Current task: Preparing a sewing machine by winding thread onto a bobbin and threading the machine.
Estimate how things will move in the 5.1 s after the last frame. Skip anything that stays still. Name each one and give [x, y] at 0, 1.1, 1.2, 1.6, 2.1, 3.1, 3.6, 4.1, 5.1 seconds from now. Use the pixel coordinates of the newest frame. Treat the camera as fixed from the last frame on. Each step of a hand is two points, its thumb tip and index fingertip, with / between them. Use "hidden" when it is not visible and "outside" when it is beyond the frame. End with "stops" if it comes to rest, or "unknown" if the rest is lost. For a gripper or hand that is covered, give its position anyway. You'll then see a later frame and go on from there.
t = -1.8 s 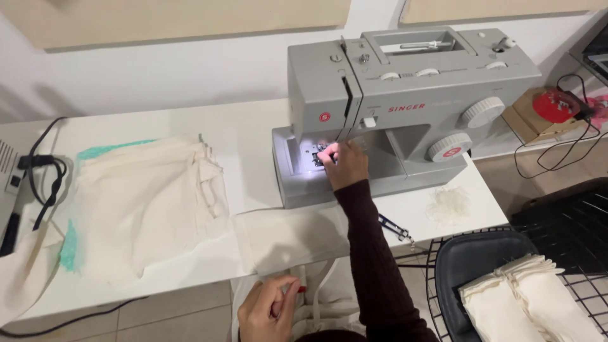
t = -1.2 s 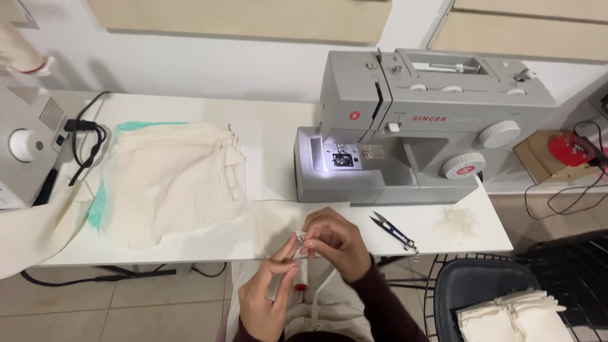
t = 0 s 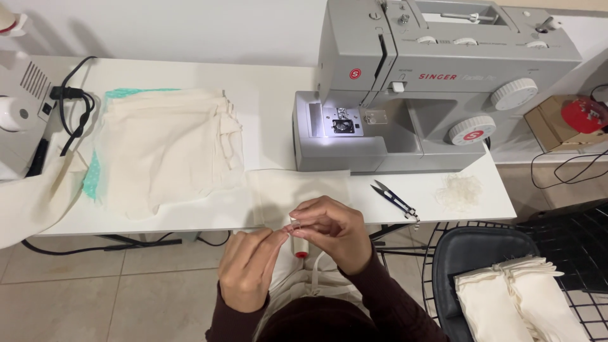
small clear plastic bobbin: [295, 225] [291, 233] [293, 236] [293, 235] [293, 234] [303, 238] [314, 233] [307, 240] [337, 236]
left hand: [283, 237]/[282, 230] [280, 245]/[280, 238] [281, 244]/[282, 237] [282, 246]/[283, 237] [284, 245]/[283, 238] [297, 254]/[296, 248] [304, 252]/[304, 247] [303, 255]/[305, 256] [325, 249]/[331, 255]
right hand: [295, 236]/[296, 220] [304, 244]/[307, 228] [298, 246]/[302, 230] [299, 245]/[301, 230] [297, 247]/[299, 230] [304, 251]/[307, 235] [313, 242]/[317, 228] [311, 253]/[314, 241] [335, 248]/[340, 239]

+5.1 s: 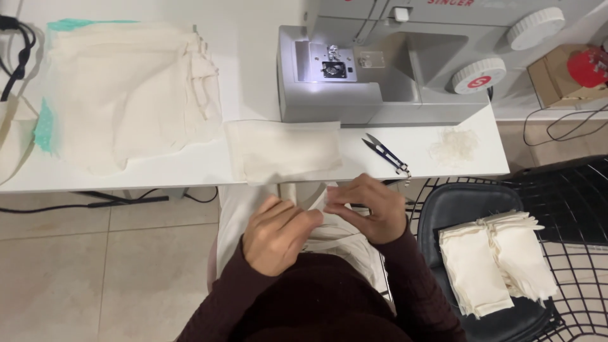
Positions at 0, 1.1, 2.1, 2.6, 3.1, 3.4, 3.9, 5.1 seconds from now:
small clear plastic bobbin: [328, 199] [424, 206] hidden hidden hidden hidden outside outside
cream thread cone with red core: [288, 193] [288, 193] [320, 228] [311, 227] [316, 234] [320, 226] [358, 225] hidden
left hand: [315, 212]/[321, 217] [271, 221]/[271, 213] [302, 255]/[299, 228] [293, 256]/[293, 226] [297, 259]/[293, 229] [298, 250]/[293, 219] [321, 246]/[331, 222] unknown
right hand: [325, 211]/[331, 201] [421, 213]/[435, 205] unknown

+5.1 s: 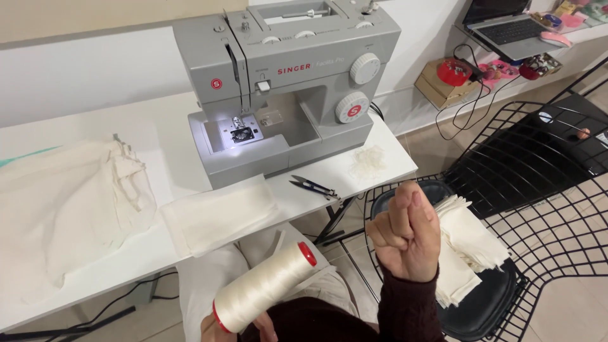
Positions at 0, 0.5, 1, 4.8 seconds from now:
right hand: [416, 195]/[404, 200] [437, 210]/[421, 213] [329, 299]/[324, 308] [404, 75]/[405, 73]

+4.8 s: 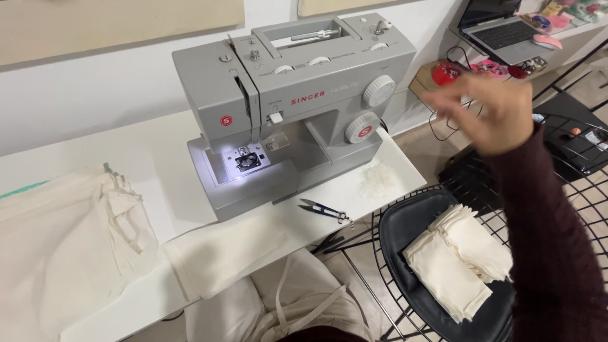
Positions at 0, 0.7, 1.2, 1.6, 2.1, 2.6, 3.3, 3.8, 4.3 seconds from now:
cream thread cone with red core: hidden [176, 190] [169, 228] [169, 228] hidden hidden hidden hidden hidden

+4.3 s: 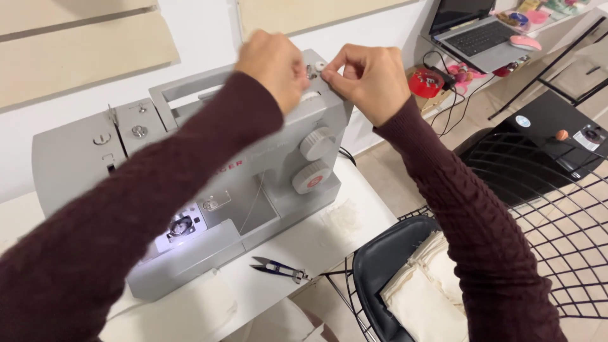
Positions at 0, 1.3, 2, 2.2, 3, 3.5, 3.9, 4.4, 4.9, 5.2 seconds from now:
small clear plastic bobbin: [312, 73] hidden [290, 65] [293, 66] [301, 67] [303, 69] [306, 69] [324, 61] [303, 77] [303, 77]
left hand: [294, 73]/[296, 83] [297, 72]/[298, 85] [275, 68]/[274, 78] [278, 67]/[275, 76] [284, 69]/[281, 77] [286, 69]/[281, 79] [278, 80]/[280, 90] [277, 88]/[276, 98] [275, 194]/[266, 192] outside/[117, 332]
right hand: [330, 71]/[334, 77] [330, 70]/[339, 73] [298, 77]/[297, 66] [298, 69]/[297, 62] [309, 70]/[306, 54] [318, 78]/[304, 60] [327, 55]/[312, 25] [302, 65]/[318, 36] [341, 154]/[292, 150] [295, 209]/[285, 224]

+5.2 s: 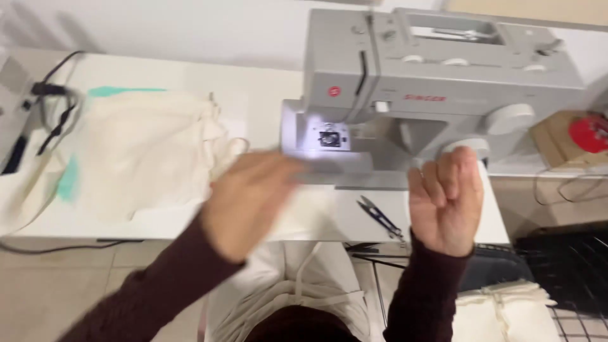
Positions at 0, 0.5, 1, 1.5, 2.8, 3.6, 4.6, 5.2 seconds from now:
cream thread cone with red core: [231, 152] [230, 169] [211, 150] [230, 196] [226, 244] [296, 266] [318, 289] [320, 291]
left hand: [297, 183]/[302, 180] [239, 205]/[226, 193] [198, 181]/[193, 176] [176, 233]/[228, 228] [181, 271]/[222, 238] [272, 289]/[281, 257] outside/[304, 301] outside/[307, 304]
right hand: [474, 160]/[462, 166] [480, 192]/[480, 188] [480, 196]/[472, 192] [502, 219]/[491, 203] outside [587, 200]/[590, 176] [535, 206]/[532, 168] [508, 214]/[529, 157]

